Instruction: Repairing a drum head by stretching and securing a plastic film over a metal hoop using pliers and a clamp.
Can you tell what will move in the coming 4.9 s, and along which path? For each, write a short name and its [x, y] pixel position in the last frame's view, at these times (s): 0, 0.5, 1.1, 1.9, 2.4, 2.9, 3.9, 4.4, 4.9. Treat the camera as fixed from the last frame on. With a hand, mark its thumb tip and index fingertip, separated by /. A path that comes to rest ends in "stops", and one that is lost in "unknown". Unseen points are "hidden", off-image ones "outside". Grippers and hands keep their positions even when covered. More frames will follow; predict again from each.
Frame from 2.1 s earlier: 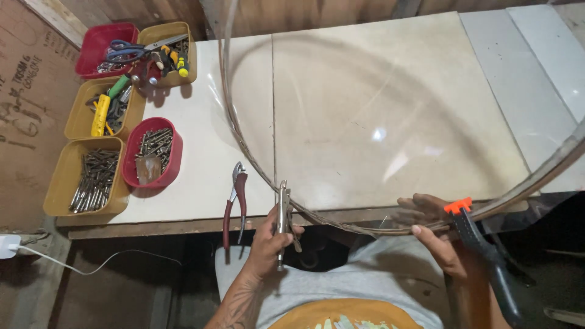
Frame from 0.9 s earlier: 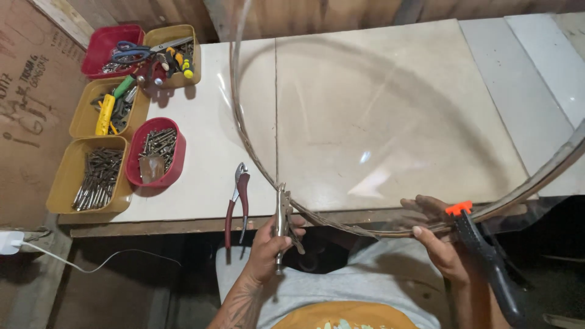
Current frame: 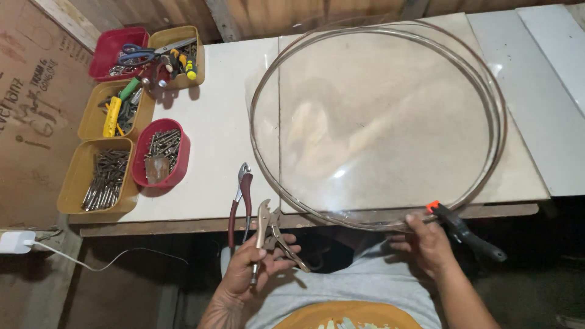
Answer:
metal hoop with clear plastic film: [378, 126] [372, 122] [370, 123] [372, 123] [374, 123] [366, 122] [365, 116] [365, 119] [365, 121]
black spring clamp with orange tips: [462, 230] [447, 226] [410, 235] stops
silver locking pliers: [266, 239] [301, 246] [330, 255] [336, 256] [331, 253] [307, 242] [300, 238] [304, 241] [309, 243]
red-handled pliers: [242, 200] [242, 200] [242, 200] [242, 200] [242, 200] [242, 200] [243, 200] [257, 236] [266, 232]
left hand: [268, 254]/[277, 225] [301, 283]/[313, 239] [327, 289]/[336, 239] [339, 285]/[347, 245] [333, 274]/[329, 273] [314, 253]/[308, 259] [248, 221]/[232, 211] [262, 251]/[242, 264] [261, 258]/[272, 242]
right hand: [408, 217]/[398, 221] [382, 223]/[378, 238] [352, 219]/[357, 230] [351, 218]/[357, 234] [349, 242]/[355, 254] [287, 300]/[261, 299] [270, 285]/[280, 286] [275, 286]/[286, 290] [280, 293]/[290, 296]

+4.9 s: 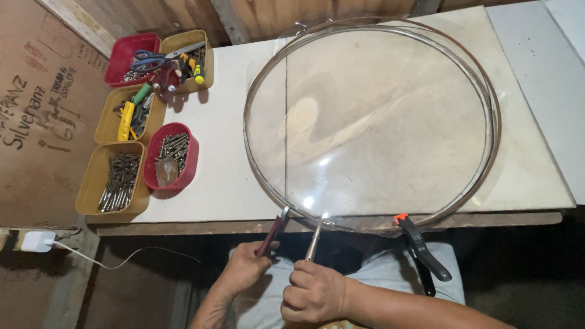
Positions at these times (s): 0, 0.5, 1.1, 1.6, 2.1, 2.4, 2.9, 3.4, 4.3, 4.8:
red-handled pliers: [271, 237] [272, 235] [272, 235] [272, 236] [275, 239] [275, 240] [279, 241] [285, 243] [287, 245] [288, 247]
left hand: [266, 262]/[278, 247] [264, 261]/[279, 248] [263, 261]/[273, 260] [266, 263]/[269, 265] [270, 265]/[273, 266] [268, 263]/[264, 260] [273, 269]/[273, 268] [278, 273]/[281, 274] [280, 277]/[284, 277] [281, 277]/[278, 278]

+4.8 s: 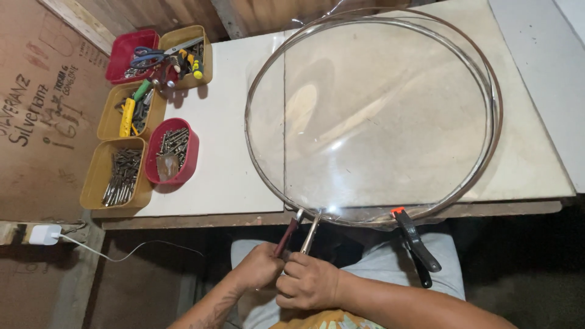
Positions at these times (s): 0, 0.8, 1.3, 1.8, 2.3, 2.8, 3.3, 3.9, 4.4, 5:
black spring clamp with orange tips: [413, 239] [413, 239] [413, 239] [413, 239] [413, 239] [413, 239] [413, 239] [413, 239] [455, 241] [467, 242]
silver locking pliers: [307, 246] [306, 245] [307, 246] [308, 246] [310, 247] [311, 247] [310, 247] [310, 249] [330, 256] [337, 257]
red-handled pliers: [286, 238] [287, 241] [280, 241] [274, 238] [268, 234] [277, 238] [281, 243] [285, 248] [269, 240] [271, 241]
left hand: [280, 267]/[277, 268] [286, 263]/[280, 268] [282, 262]/[276, 264] [272, 261]/[277, 263] [263, 255]/[265, 256] [274, 261]/[274, 262] [282, 259]/[273, 263] [289, 263]/[280, 267] [273, 258]/[293, 242] [281, 255]/[300, 244]
right hand: [276, 291]/[290, 296] [276, 287]/[285, 295] [276, 289]/[285, 296] [277, 288]/[288, 295] [279, 291]/[293, 296] [279, 290]/[291, 297] [277, 291]/[290, 296] [279, 292]/[289, 298] [299, 302]/[314, 313] [303, 313]/[323, 311]

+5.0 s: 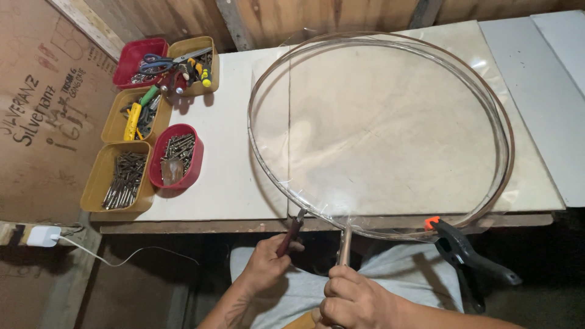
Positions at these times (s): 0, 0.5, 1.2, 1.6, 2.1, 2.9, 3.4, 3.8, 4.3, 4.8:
black spring clamp with orange tips: [465, 249] [466, 251] [444, 248] [417, 233] [417, 240] [417, 240] [417, 240] [417, 240] [417, 240] [408, 251]
silver locking pliers: [344, 260] [344, 260] [332, 250] [309, 232] [311, 238] [218, 188] [185, 206] stops
red-handled pliers: [289, 238] [289, 236] [287, 234] [255, 218] [233, 186] stops
left hand: [284, 260]/[303, 250] [286, 255]/[291, 234] [289, 257]/[294, 252] [253, 244]/[255, 223] [293, 223]/[294, 233] [241, 201]/[228, 186] [179, 182]/[249, 166] [183, 180]/[254, 160] [271, 180]/[263, 160] [260, 199]/[255, 193]
right hand: [312, 315]/[330, 313] [314, 315]/[330, 314] [302, 302]/[311, 308] [281, 265]/[283, 273] [291, 276]/[265, 275] [470, 193]/[499, 184] [476, 175]/[481, 181] [478, 172]/[480, 183] [472, 175]/[478, 181] [481, 181]/[487, 184]

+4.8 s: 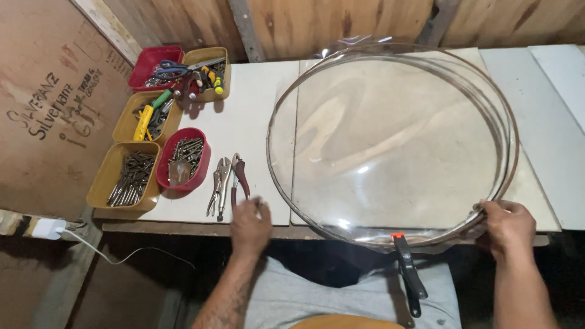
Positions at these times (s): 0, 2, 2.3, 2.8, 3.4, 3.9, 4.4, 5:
metal hoop with clear plastic film: [392, 146] [255, 106] [234, 98] [232, 98] [248, 102] [395, 92] [379, 147] [368, 144]
black spring clamp with orange tips: [407, 265] [263, 278] [260, 275] [260, 274] [264, 273] [300, 255] [339, 250] [343, 243]
left hand: [263, 205]/[259, 199] [243, 216]/[284, 215] [243, 215]/[284, 210] [252, 215]/[285, 211] [261, 219]/[281, 218] [274, 215]/[275, 217] [284, 211]/[286, 215] [297, 222]/[299, 215]
right hand: [479, 199]/[485, 203] [252, 170]/[256, 84] [224, 162]/[230, 79] [221, 157]/[227, 76] [230, 163]/[232, 80] [442, 177]/[472, 142] [442, 231]/[454, 223] [443, 219]/[451, 206]

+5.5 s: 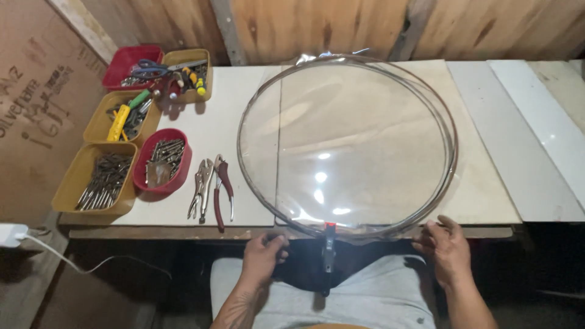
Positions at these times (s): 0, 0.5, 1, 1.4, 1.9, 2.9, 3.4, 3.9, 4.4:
metal hoop with clear plastic film: [347, 148] [345, 147] [337, 149] [332, 151] [358, 161] [348, 154] [342, 152] [335, 149] [335, 149]
black spring clamp with orange tips: [328, 247] [327, 253] [308, 255] [290, 256] [279, 247] [273, 249] [297, 260] [331, 259] [336, 261]
left hand: [283, 236]/[287, 237] [330, 257]/[333, 264] [312, 265]/[312, 272] [290, 269]/[288, 269] [271, 260]/[272, 261] [269, 262]/[269, 264] [300, 280]/[292, 283] [341, 281]/[331, 287] [352, 279]/[342, 284]
right hand: [431, 222]/[436, 218] [374, 248]/[370, 241] [404, 219]/[399, 226] [402, 222]/[401, 226] [402, 254]/[401, 253] [393, 240]/[393, 239] [373, 238]/[376, 243] [351, 237]/[352, 236] [353, 237]/[353, 243]

